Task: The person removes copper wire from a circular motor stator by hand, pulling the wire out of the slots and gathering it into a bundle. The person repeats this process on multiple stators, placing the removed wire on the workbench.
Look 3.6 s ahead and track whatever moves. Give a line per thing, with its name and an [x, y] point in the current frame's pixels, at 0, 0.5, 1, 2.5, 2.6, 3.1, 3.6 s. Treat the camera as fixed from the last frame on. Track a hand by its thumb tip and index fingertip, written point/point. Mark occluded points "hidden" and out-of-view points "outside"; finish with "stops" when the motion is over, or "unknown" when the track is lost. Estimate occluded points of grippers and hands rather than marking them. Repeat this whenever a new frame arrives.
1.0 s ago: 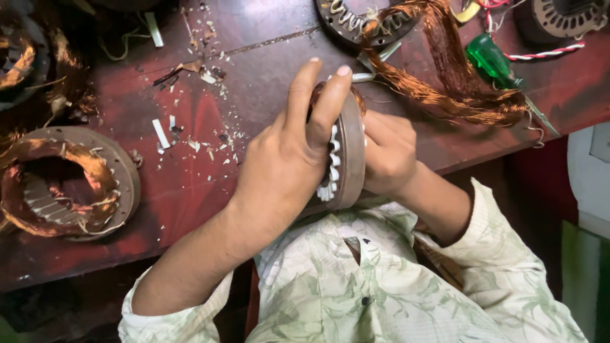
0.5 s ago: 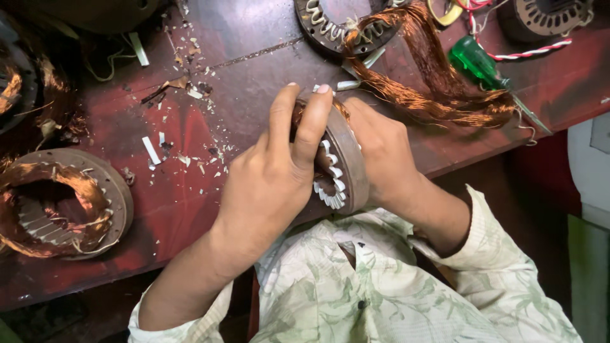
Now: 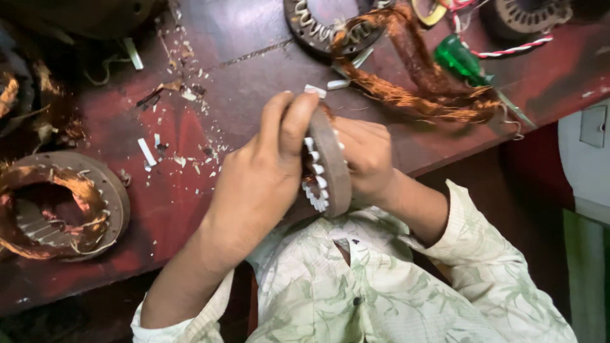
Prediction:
ring-shaped stator with white slot liners and copper wire: [325, 160] [325, 169] [300, 141] [277, 144] [280, 154] [291, 144] [279, 134]
left hand: [291, 144]/[306, 94] [288, 169]/[309, 97] [285, 132]/[244, 66] [282, 152]/[271, 119] [281, 144]/[267, 136] [287, 132]/[265, 111] [294, 121]/[271, 100]
right hand: [309, 162]/[315, 135] [317, 172]/[317, 151] [301, 209]/[326, 156] [330, 138]/[317, 119] [341, 132]/[334, 122] [318, 118]/[322, 98] [321, 105]/[327, 101]

